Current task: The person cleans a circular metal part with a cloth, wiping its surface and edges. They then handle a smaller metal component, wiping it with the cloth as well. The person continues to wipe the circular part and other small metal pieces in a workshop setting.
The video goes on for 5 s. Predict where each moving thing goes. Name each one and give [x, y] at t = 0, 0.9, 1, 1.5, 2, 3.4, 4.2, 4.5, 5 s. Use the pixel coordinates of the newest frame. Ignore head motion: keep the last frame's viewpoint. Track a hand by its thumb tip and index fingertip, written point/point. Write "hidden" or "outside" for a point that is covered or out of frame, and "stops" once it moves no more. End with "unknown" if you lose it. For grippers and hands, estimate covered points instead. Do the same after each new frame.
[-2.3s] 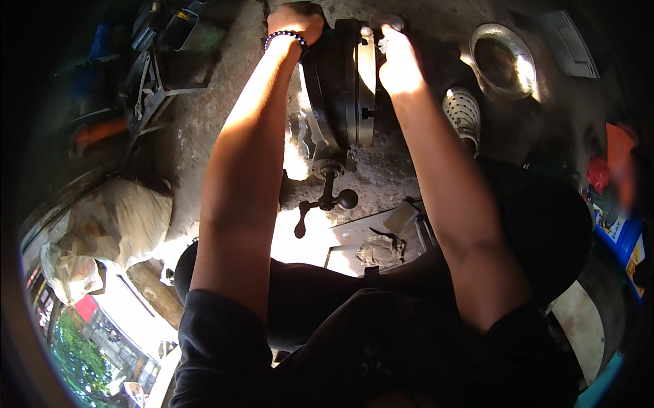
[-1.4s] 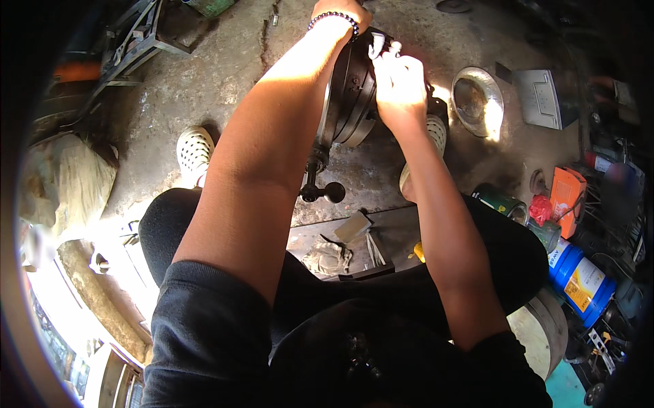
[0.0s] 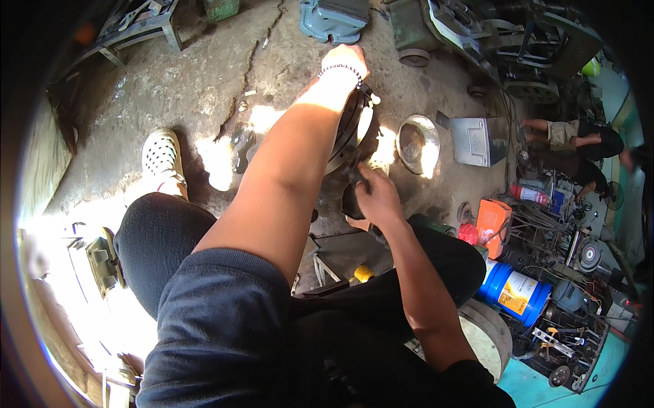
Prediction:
round metal rotary table with crank handle: [349, 128] [342, 135] [339, 132] [350, 132] [339, 131] [337, 127] [329, 130] [320, 129] [319, 140]
gray wiping cloth: [355, 194] [377, 126] [375, 123] [392, 138] [381, 132] [346, 192] [366, 160] [348, 145] [345, 164]
left hand: [356, 65]/[352, 61] [356, 64]/[352, 61] [354, 62]/[351, 59] [353, 66]/[350, 63] [352, 66]/[348, 61] [353, 60]/[348, 53] [364, 63]/[344, 55] [339, 61]/[308, 41] [311, 203]/[286, 164]
right hand: [360, 181]/[362, 164] [363, 87]/[368, 90] [360, 88]/[366, 89] [385, 98]/[387, 106] [369, 96]/[372, 100] [355, 193]/[346, 167] [365, 161]/[368, 142] [349, 150]/[354, 128] [346, 144]/[356, 117]

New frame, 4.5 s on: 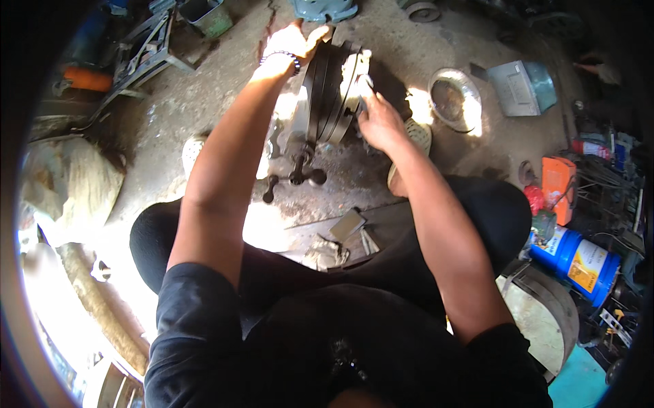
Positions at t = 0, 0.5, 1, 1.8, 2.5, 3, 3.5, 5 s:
round metal rotary table with crank handle: [329, 97] [327, 107] [327, 98] [330, 96] [321, 99] [322, 96] [319, 108] [335, 93]
gray wiping cloth: [363, 107] [368, 127] [364, 126] [361, 127] [351, 52] [373, 73] [320, 58] [337, 157]
left hand: [328, 32]/[298, 24] [327, 168]/[300, 135] [307, 166]/[308, 157] [306, 170]/[311, 139] [311, 154]/[305, 158] [308, 148]/[304, 146] [311, 153]/[307, 153] [301, 154]/[299, 140]
right hand: [363, 111]/[365, 90] [360, 106]/[366, 79] [359, 108]/[369, 76] [356, 110]/[370, 75] [347, 37]/[349, 23] [363, 64]/[357, 51] [331, 61]/[330, 52] [342, 173]/[337, 159]

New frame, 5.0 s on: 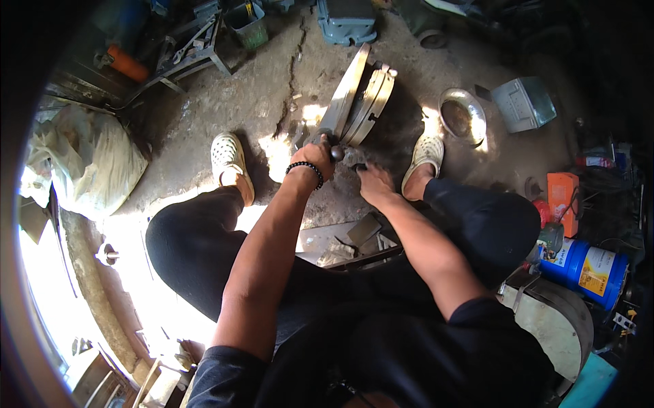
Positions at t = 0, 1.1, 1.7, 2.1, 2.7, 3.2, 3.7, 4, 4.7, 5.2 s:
round metal rotary table with crank handle: [358, 100] [355, 97] [363, 88] [357, 114] [355, 93] [360, 97] [357, 102] [356, 101] stops
gray wiping cloth: [357, 161] [342, 140] [345, 132] [347, 126] [345, 129] [336, 134] [367, 162] [322, 134] [344, 143] [335, 140]
left hand: [327, 150]/[324, 140] [329, 155]/[321, 138] [332, 169]/[321, 164] [324, 164]/[327, 164] [322, 160]/[326, 162] [328, 165]/[320, 162] [330, 170]/[317, 164] [314, 160]/[314, 161] [311, 158]/[311, 160] [304, 165]/[297, 173]
right hand: [361, 175]/[356, 163] [343, 156]/[334, 140] [318, 117]/[314, 114] [332, 121]/[336, 122] [342, 127]/[327, 125] [348, 142]/[328, 142] [364, 158]/[346, 146] [340, 142]/[320, 140] [357, 165]/[343, 150] [347, 155]/[326, 136]

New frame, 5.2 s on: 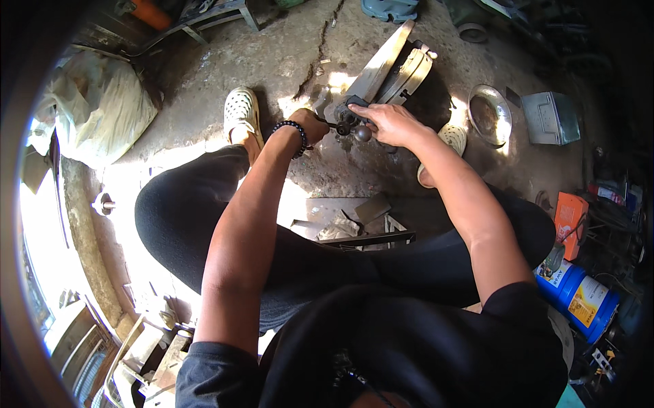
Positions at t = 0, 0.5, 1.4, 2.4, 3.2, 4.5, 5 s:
gray wiping cloth: [363, 110] [369, 105] [350, 181] [347, 102] [329, 118] [345, 106] [303, 143]
left hand: [325, 131]/[316, 138] [325, 128]/[314, 132] [331, 156]/[323, 163] [351, 109]/[343, 99] [339, 124]/[326, 120] [344, 109]/[336, 100] [312, 134]/[303, 129]
right hand: [373, 128]/[354, 105] [376, 132]/[362, 107] [360, 171]/[361, 155] [421, 80]/[433, 92] [419, 77]/[433, 90] [412, 76]/[425, 90] [411, 77]/[424, 91]

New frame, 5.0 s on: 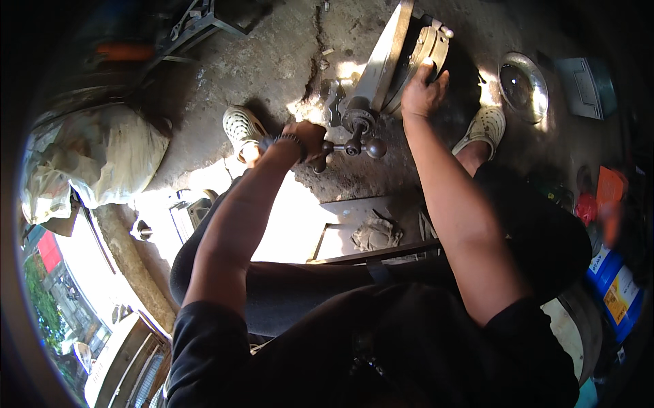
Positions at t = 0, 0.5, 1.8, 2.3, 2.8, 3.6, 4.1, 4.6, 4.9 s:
gray wiping cloth: [319, 153] [359, 110] [355, 111] [327, 121] [337, 120] [326, 163] [342, 146] [350, 134] [358, 136]
left hand: [326, 142]/[317, 136] [358, 113]/[359, 104] [345, 115]/[335, 110] [339, 122]/[333, 119] [349, 121]/[340, 118] [328, 155]/[328, 152] [340, 124]/[344, 127] [357, 124]/[348, 128] [358, 127]/[356, 132]

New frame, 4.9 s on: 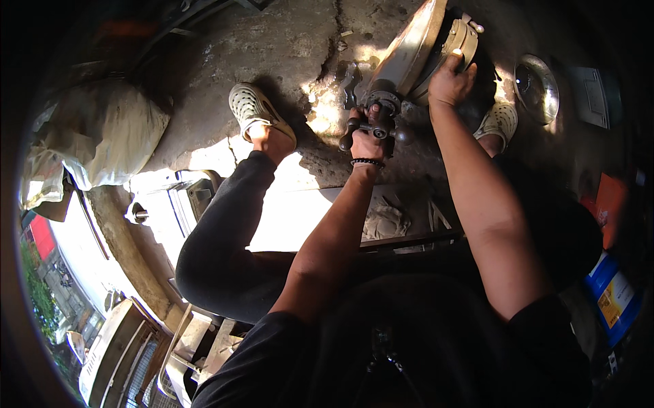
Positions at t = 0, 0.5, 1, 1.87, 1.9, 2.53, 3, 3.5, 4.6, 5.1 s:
round metal rotary table with crank handle: [421, 59] [422, 54] [428, 55] [426, 49] [427, 47] [428, 48] [438, 49] [446, 72] [434, 61] [432, 61]
gray wiping cloth: [376, 118] [382, 141] [421, 151] [423, 122] [417, 120] [414, 113] [419, 112] [443, 115] [457, 112] [451, 113]
left hand: [378, 110]/[374, 114] [390, 137]/[379, 142] [422, 135]/[413, 139] [365, 108]/[359, 133] [365, 111]/[360, 134] [364, 135]/[361, 129] [366, 108]/[362, 109] [349, 80]/[347, 85] [393, 111]/[360, 101] [390, 117]/[396, 101]
right hand: [456, 51]/[469, 65] [463, 52]/[481, 62] [418, 164]/[425, 130] [387, 94]/[387, 80] [384, 96]/[384, 84] [389, 94]/[392, 85] [390, 94]/[396, 84] [463, 95]/[449, 91] [469, 79]/[467, 80] [468, 69]/[471, 69]

